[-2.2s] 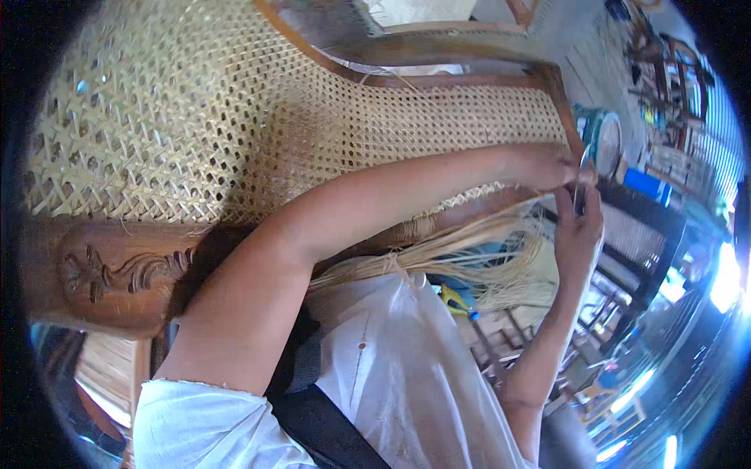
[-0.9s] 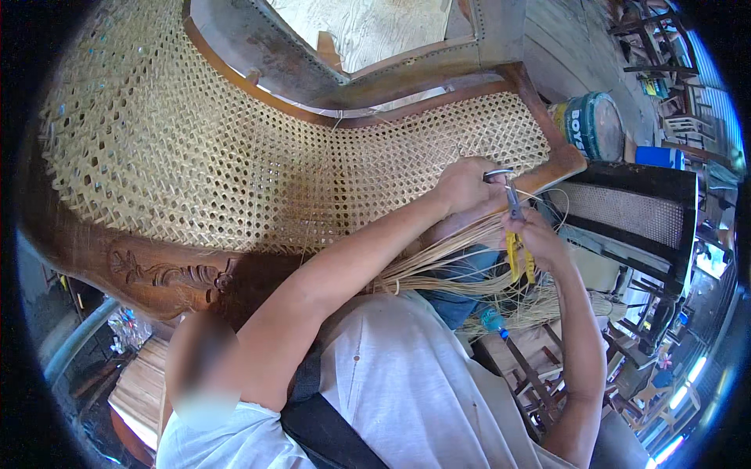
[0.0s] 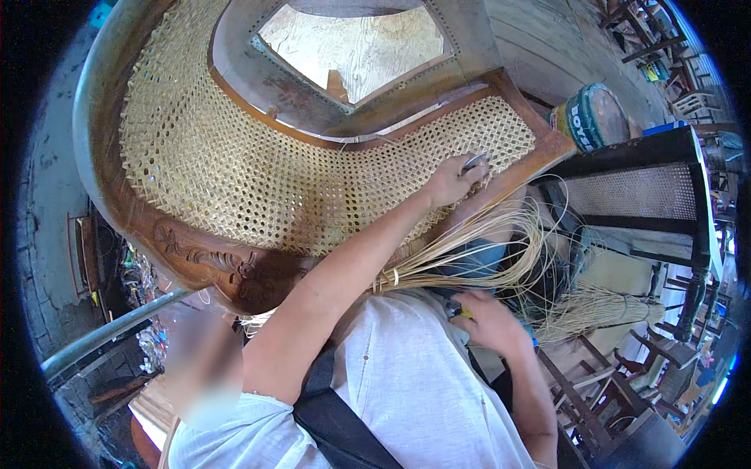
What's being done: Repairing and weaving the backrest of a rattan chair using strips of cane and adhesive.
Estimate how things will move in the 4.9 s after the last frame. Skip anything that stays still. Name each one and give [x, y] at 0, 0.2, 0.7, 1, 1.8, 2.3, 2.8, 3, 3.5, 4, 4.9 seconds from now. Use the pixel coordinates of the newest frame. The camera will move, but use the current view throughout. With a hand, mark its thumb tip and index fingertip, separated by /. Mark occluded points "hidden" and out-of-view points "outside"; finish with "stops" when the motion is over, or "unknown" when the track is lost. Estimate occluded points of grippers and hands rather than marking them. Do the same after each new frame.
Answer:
metal weaving awl: [473, 163] [469, 161] [466, 161] [480, 172] [477, 165] [477, 165] [473, 159] [464, 160] [469, 156] [470, 153] [435, 168]
short cane strand: [552, 178] [551, 177] [546, 176] [549, 176] [549, 179] [522, 186] [494, 175] [494, 173] [495, 175] [498, 176] [490, 179]
left hand: [485, 173]/[484, 172] [482, 168]/[483, 171] [481, 169]/[484, 171] [489, 182]/[487, 176] [484, 174]/[480, 172] [487, 176]/[480, 175] [485, 182]/[485, 177] [484, 180]/[484, 175] [486, 182]/[484, 177] [482, 179]/[480, 175] [450, 186]/[444, 187]
right hand: [458, 321]/[459, 302] [478, 266]/[479, 251] [494, 179]/[499, 177] [499, 166]/[501, 165] [499, 196]/[493, 177] [515, 188]/[510, 173] [501, 177]/[501, 170] [499, 172]/[505, 168] [502, 178]/[508, 172] [502, 176]/[503, 170] [499, 174]/[500, 177]

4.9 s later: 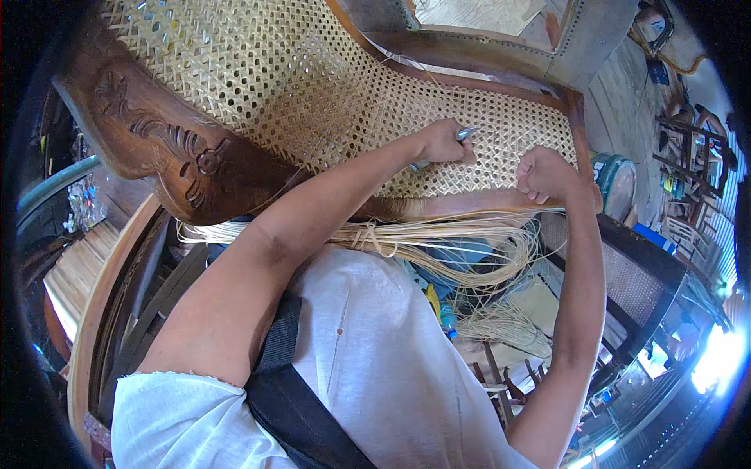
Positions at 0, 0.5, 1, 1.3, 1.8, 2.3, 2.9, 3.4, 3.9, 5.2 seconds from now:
wooden chair with woven cane backrest: [346, 106] [346, 106] [346, 106] [346, 106] [346, 106] [346, 106] [346, 106] [346, 106] hidden [372, 111]
yellow-handled pliers: [433, 301] [433, 301] [433, 301] [463, 295] [522, 279] [427, 124] [436, 147] [429, 281] [450, 292] [450, 292]
metal weaving awl: [464, 135] [464, 134] [450, 101] [426, 40] [425, 67] [420, 67] [411, 63] hidden hidden hidden
left hand: [468, 160]/[462, 157] [468, 160]/[463, 158] [462, 118]/[453, 120] [433, 52]/[417, 57] [426, 80]/[418, 74] [427, 83]/[416, 78] [414, 70]/[406, 65] [411, 63]/[399, 60] unknown
right hand: [526, 183]/[524, 186] [521, 186]/[524, 184] [507, 215]/[516, 214] [419, 298]/[423, 274] [507, 271]/[503, 250] [420, 99]/[414, 105] [424, 116]/[423, 130] [421, 290]/[424, 263] [453, 70]/[451, 64] [443, 81]/[440, 78]

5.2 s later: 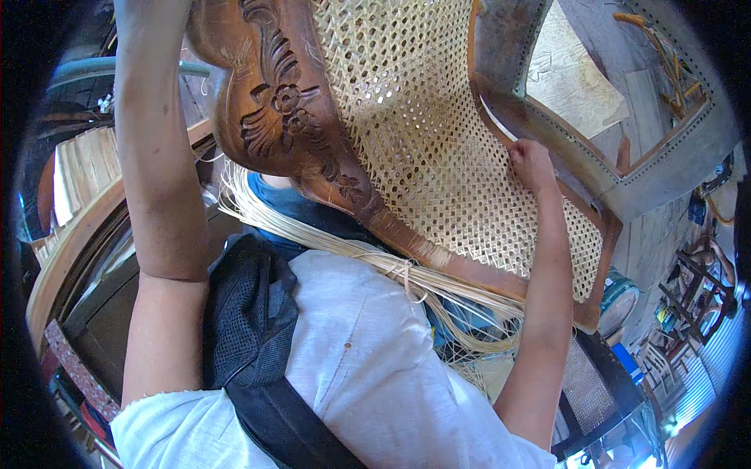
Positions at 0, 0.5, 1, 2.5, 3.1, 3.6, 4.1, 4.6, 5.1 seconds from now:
wooden chair with woven cane backrest: [440, 147] [443, 148] [451, 167] [473, 145] stops
metal weaving awl: hidden hidden hidden [397, 248] [375, 132] [374, 111] [369, 121] [368, 122] [373, 141]
long cane strand: hidden hidden hidden [223, 182] [282, 14] outside outside outside [300, 10]
right hand: [514, 152]/[513, 147] [505, 165]/[509, 150] [574, 300]/[565, 303] [415, 260]/[415, 236] [380, 147]/[369, 146] [369, 128]/[367, 136] [368, 131]/[365, 140] [366, 135]/[363, 145] [375, 136]/[364, 145]

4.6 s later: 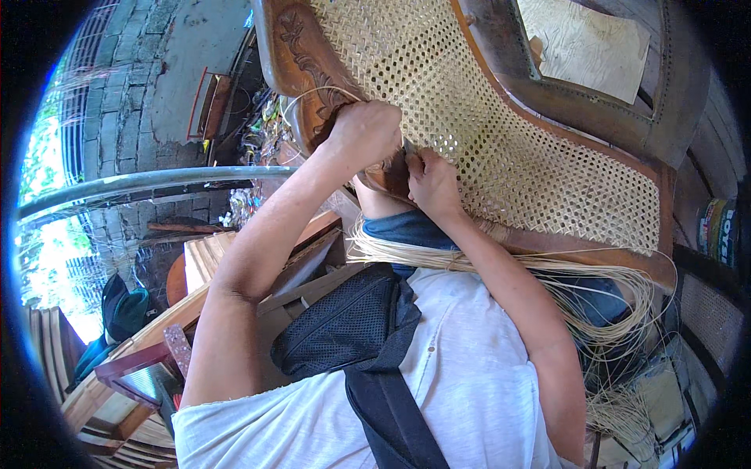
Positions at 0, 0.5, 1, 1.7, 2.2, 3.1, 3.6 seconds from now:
metal weaving awl: [410, 150] [418, 161] [417, 158] [412, 133] [496, 136] [429, 152] [427, 145]
long cane strand: [326, 88] [324, 98] [322, 103] [363, 130] [360, 143] [411, 144] [414, 146]
left hand: [394, 127]/[382, 127] [393, 132]/[388, 133] [393, 130]/[384, 131] [336, 132]/[331, 128] [325, 143]/[321, 140] [403, 127]/[395, 127] [404, 135]/[398, 135]
right hand: [412, 159]/[415, 168] [415, 156]/[414, 167] [424, 156]/[423, 167] [418, 152]/[424, 147] [494, 149]/[498, 147] [434, 158]/[434, 155] [428, 152]/[431, 151]

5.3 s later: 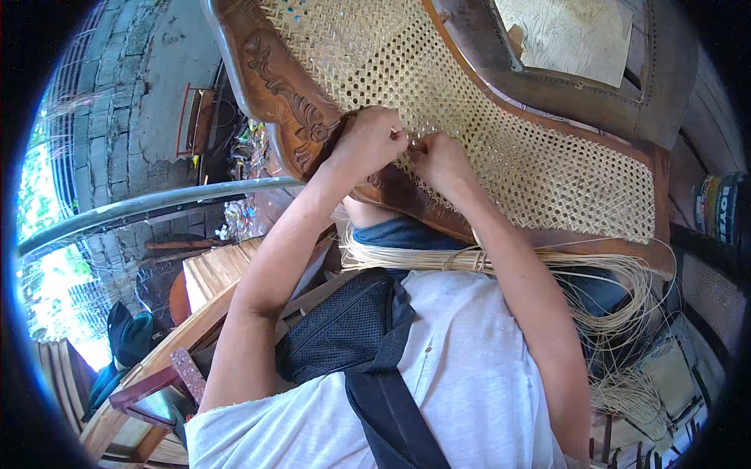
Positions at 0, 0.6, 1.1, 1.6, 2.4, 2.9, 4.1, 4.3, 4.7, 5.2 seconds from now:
metal weaving awl: [415, 147] [424, 142] [478, 142] [430, 147] [478, 142] [418, 144] [454, 157] [433, 179] [455, 153] [440, 147]
long cane strand: [408, 143] [412, 141] [446, 138] [417, 141] [411, 144] [377, 148] [310, 176] [341, 157] [333, 166] [329, 170]
left hand: [402, 135]/[395, 133] [399, 148]/[397, 143] [437, 140]/[433, 142] [407, 137]/[403, 135] [395, 155]/[390, 147] [357, 141]/[351, 148] [495, 48]/[498, 55] [487, 114]/[487, 112] [420, 135]/[411, 131] [416, 132]/[408, 129]
right hand: [421, 156]/[424, 153] [421, 149]/[430, 147] [465, 145]/[482, 153] [430, 156]/[436, 154] [468, 147]/[482, 146] [415, 151]/[414, 142] [445, 164]/[447, 140] [429, 181]/[431, 157] [462, 164]/[459, 149] [441, 159]/[444, 151]

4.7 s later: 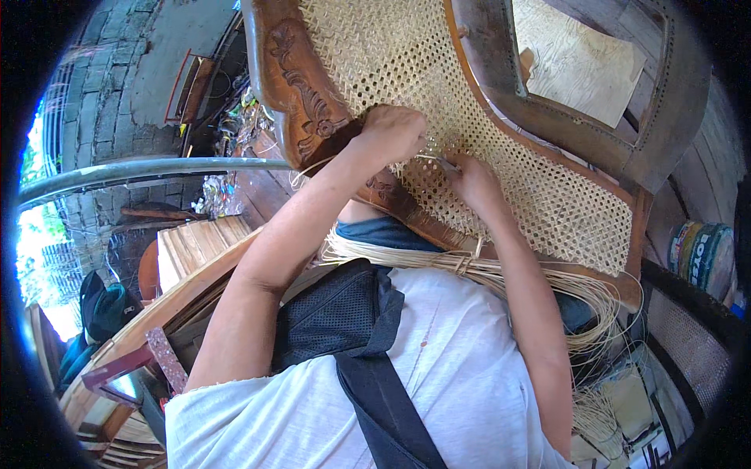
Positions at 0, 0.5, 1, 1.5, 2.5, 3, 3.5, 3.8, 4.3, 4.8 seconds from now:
metal weaving awl: [449, 164] [436, 157] [439, 154] hidden hidden hidden hidden hidden hidden hidden
left hand: [419, 142]/[411, 136] [416, 139]/[408, 135] [421, 148]/[415, 141] [437, 142]/[427, 134] [422, 148]/[417, 147] [417, 161]/[419, 156] [450, 147]/[443, 139] [434, 148]/[426, 144] [425, 153]/[425, 147] [460, 155]/[459, 144]
right hand: [455, 176]/[454, 161] [435, 168]/[438, 161] [440, 162]/[440, 159] [482, 160]/[497, 167] [447, 162]/[451, 160] [469, 163]/[481, 165] [470, 154]/[481, 159] [466, 166]/[464, 163] [464, 159]/[464, 157] [500, 152]/[515, 154]

